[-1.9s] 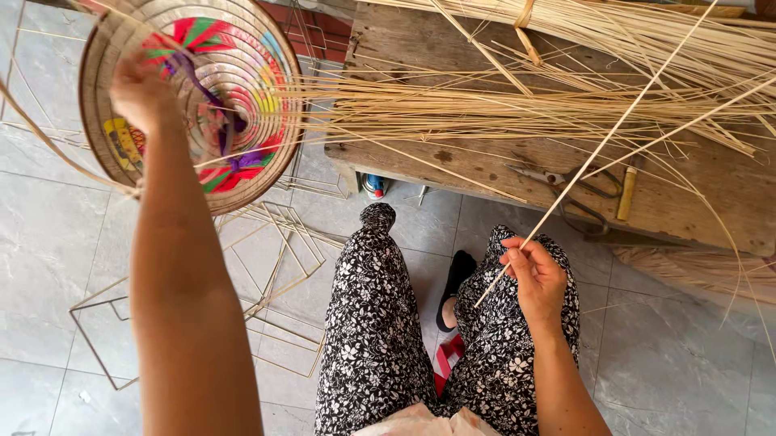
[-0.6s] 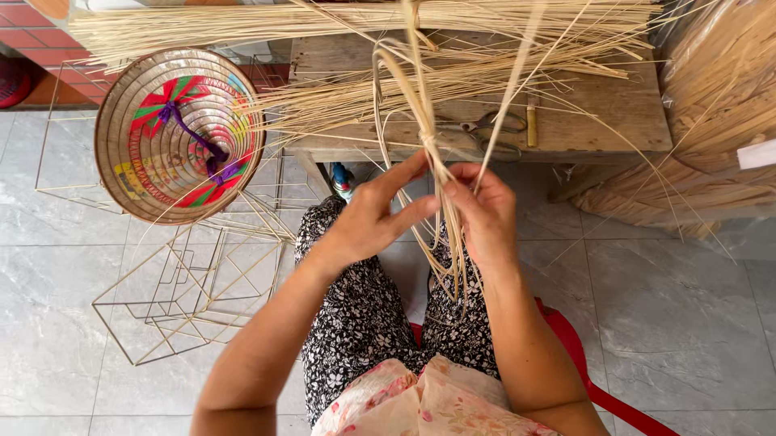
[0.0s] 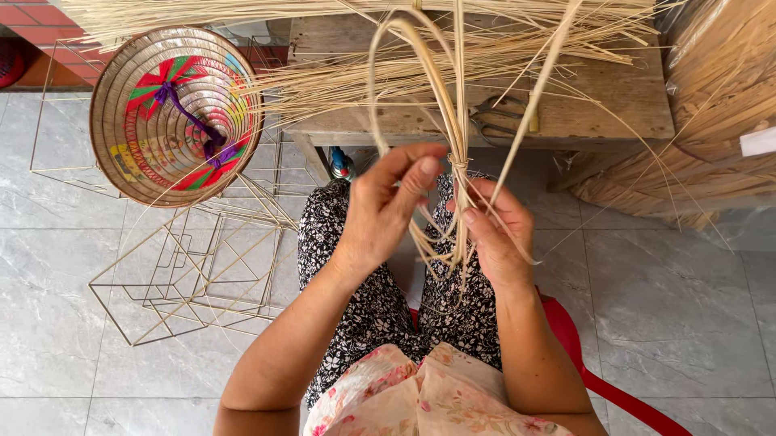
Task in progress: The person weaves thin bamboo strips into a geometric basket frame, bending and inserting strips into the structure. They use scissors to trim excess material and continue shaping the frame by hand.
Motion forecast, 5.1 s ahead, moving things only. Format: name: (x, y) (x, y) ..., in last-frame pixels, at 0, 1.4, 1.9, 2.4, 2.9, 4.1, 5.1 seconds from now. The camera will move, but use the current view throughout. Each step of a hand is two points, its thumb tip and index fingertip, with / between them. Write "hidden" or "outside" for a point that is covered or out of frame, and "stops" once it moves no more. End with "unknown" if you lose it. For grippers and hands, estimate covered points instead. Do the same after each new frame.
coiled bundle of bamboo strips: (424, 145) (395, 175) (394, 181) (391, 186) (393, 183) (391, 190) (397, 181)
single long bamboo strip: (536, 97) (532, 108) (497, 114) (458, 119) (491, 117) (467, 124) (516, 114)
left hand: (446, 177)/(442, 156) (400, 162)/(402, 163) (433, 174)/(417, 176) (396, 182)/(400, 175) (412, 185)/(401, 179) (375, 169)/(385, 169) (379, 190)/(366, 182)
right hand: (467, 212)/(465, 182) (467, 200)/(469, 192) (452, 207)/(457, 198) (430, 211)/(435, 198) (445, 208)/(449, 200) (435, 210)/(438, 202) (456, 203)/(459, 190)

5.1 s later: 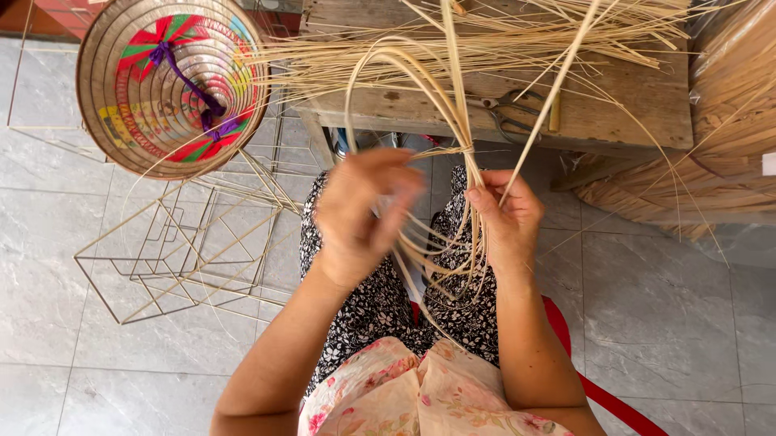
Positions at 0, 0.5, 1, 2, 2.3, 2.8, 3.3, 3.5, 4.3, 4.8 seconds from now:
coiled bundle of bamboo strips: (418, 163) (416, 171) (410, 177) (450, 170) (508, 136) (465, 153) (531, 128) (521, 136) (534, 133) (529, 134)
single long bamboo strip: (549, 101) (524, 97) (497, 103) (580, 90) (676, 105) (637, 97) (740, 180) (726, 178) (515, 92) (552, 89)
left hand: (405, 173)/(393, 163) (432, 166)/(436, 175) (429, 166)/(426, 163) (101, 111)/(125, 114) (307, 177)/(321, 185) (541, 202)/(548, 161) (470, 186)/(450, 154) (386, 153)/(344, 132) (423, 167)/(429, 133) (415, 164)/(430, 145)
right hand: (474, 191)/(478, 177) (460, 197)/(464, 187) (451, 198)/(454, 190) (515, 174)/(512, 170) (577, 172)/(571, 170) (569, 182)/(567, 175) (660, 185)/(647, 183) (660, 188)/(638, 189) (496, 176)/(491, 162) (465, 156)/(460, 163)

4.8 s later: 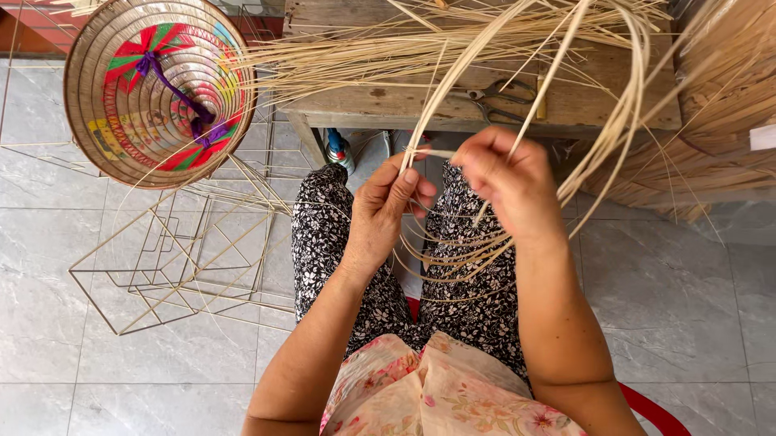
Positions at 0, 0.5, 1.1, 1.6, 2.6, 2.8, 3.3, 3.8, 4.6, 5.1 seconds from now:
coiled bundle of bamboo strips: (521, 139) (535, 151) (524, 172) (518, 169) (525, 185) (521, 188) (455, 144) (445, 146) (437, 163) (457, 166)
single long bamboo strip: (542, 94) (388, 126) (542, 79) (501, 104) (507, 118) (567, 91) (600, 153) (585, 148) (562, 130) (650, 121)
left hand: (411, 172)/(424, 153) (422, 176)/(428, 150) (432, 180)/(435, 153) (428, 175)/(427, 145) (426, 174)/(422, 148) (417, 172)/(426, 168) (333, 164)/(351, 166) (322, 179)/(341, 177) (504, 253)/(502, 203) (518, 201)/(513, 178)
right hand: (460, 163)/(455, 169) (438, 190)/(438, 193) (474, 137)/(468, 136) (452, 168)/(445, 165) (474, 151)/(468, 147) (509, 137)/(500, 134) (586, 179)/(571, 168) (566, 184)/(554, 176) (531, 193)/(517, 183) (543, 202)/(529, 197)

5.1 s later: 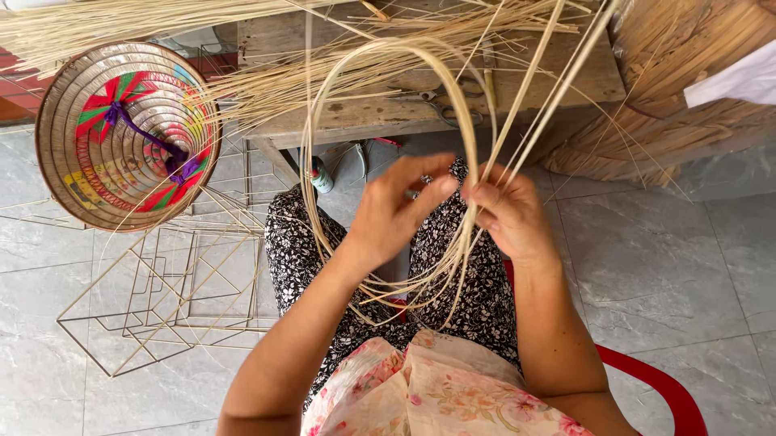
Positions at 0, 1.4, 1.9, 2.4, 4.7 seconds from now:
coiled bundle of bamboo strips: (394, 167) (459, 122) (415, 121) (401, 121) (606, 208)
single long bamboo strip: (560, 91) outside (589, 48) (591, 70) (351, 103)
left hand: (451, 191)/(447, 169) outside (526, 174)/(512, 170) (519, 193)/(489, 184) (442, 218)/(453, 215)
right hand: (480, 186)/(469, 184) (704, 76)/(673, 101) (555, 91)/(528, 100) (544, 158)/(535, 159) (678, 199)/(663, 170)

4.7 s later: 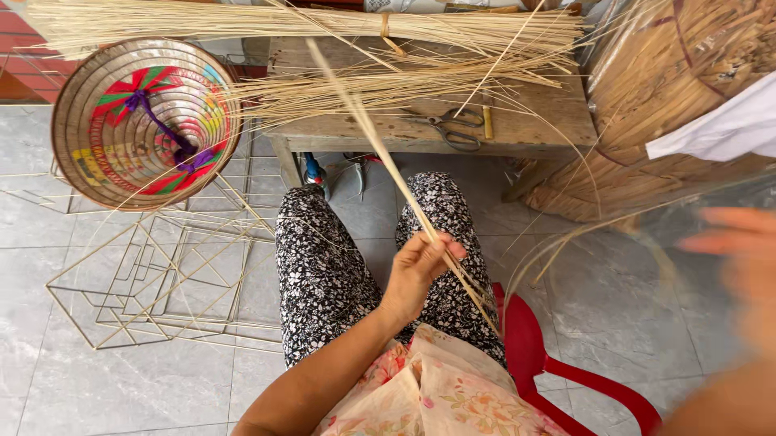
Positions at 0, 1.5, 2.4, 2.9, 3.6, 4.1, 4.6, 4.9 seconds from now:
coiled bundle of bamboo strips: (582, 248) (532, 261) stops
single long bamboo strip: (370, 133) (355, 146) (362, 146) (338, 144) (373, 139) (344, 119) (374, 122) (325, 184)
small bunch of bamboo strips: (455, 266) (390, 254) (407, 257) (407, 240) (413, 255) (415, 269) (395, 248) (386, 253)
left hand: (439, 244)/(448, 242) (330, 221)/(338, 206) (368, 223)/(362, 200) (430, 264)/(429, 250) (380, 233)/(382, 200) (386, 223)/(401, 217) (347, 208)/(362, 205) (322, 205)/(336, 195)
right hand: (641, 238)/(629, 214) (408, 261)/(402, 253) (412, 257)/(408, 251) (405, 235)/(403, 228) (412, 252)/(406, 250) (394, 181)/(379, 169) (397, 189)/(383, 189) (435, 263)/(422, 256)

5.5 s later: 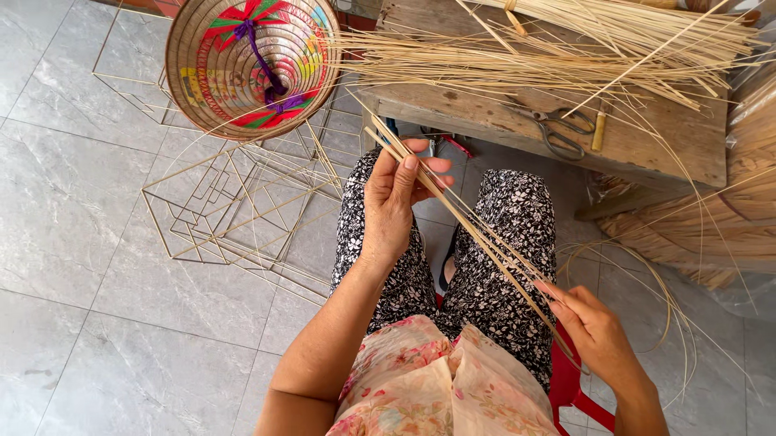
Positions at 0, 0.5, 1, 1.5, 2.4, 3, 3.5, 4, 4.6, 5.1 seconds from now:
single long bamboo strip: (449, 194) (464, 206) (473, 217) hidden hidden hidden hidden hidden hidden hidden
small bunch of bamboo strips: (467, 224) (468, 224) (470, 219) (417, 208) (453, 261) (459, 273) (460, 211) (443, 228) (447, 233) (444, 222)
metal scissors: (548, 124) (548, 124) (548, 124) (548, 124) (548, 124) (548, 124) (548, 124) (548, 124) (544, 131) (555, 160)
left hand: (408, 159)/(426, 145) (411, 158)/(429, 149) (406, 149)/(420, 147) (283, 162)/(289, 157) (471, 256)/(467, 259) (498, 260)/(506, 279) (462, 221)/(471, 230) (452, 233)/(452, 234) (444, 233)/(446, 239) (443, 221)/(447, 227)
right hand: (555, 306)/(541, 281) (563, 314)/(550, 293) (560, 286)/(567, 243) (434, 224)/(440, 198) (382, 290)/(387, 290) (389, 313)/(394, 309) (400, 288)/(398, 282) (517, 267)/(505, 258) (555, 148)/(556, 137) (549, 193)/(557, 158)

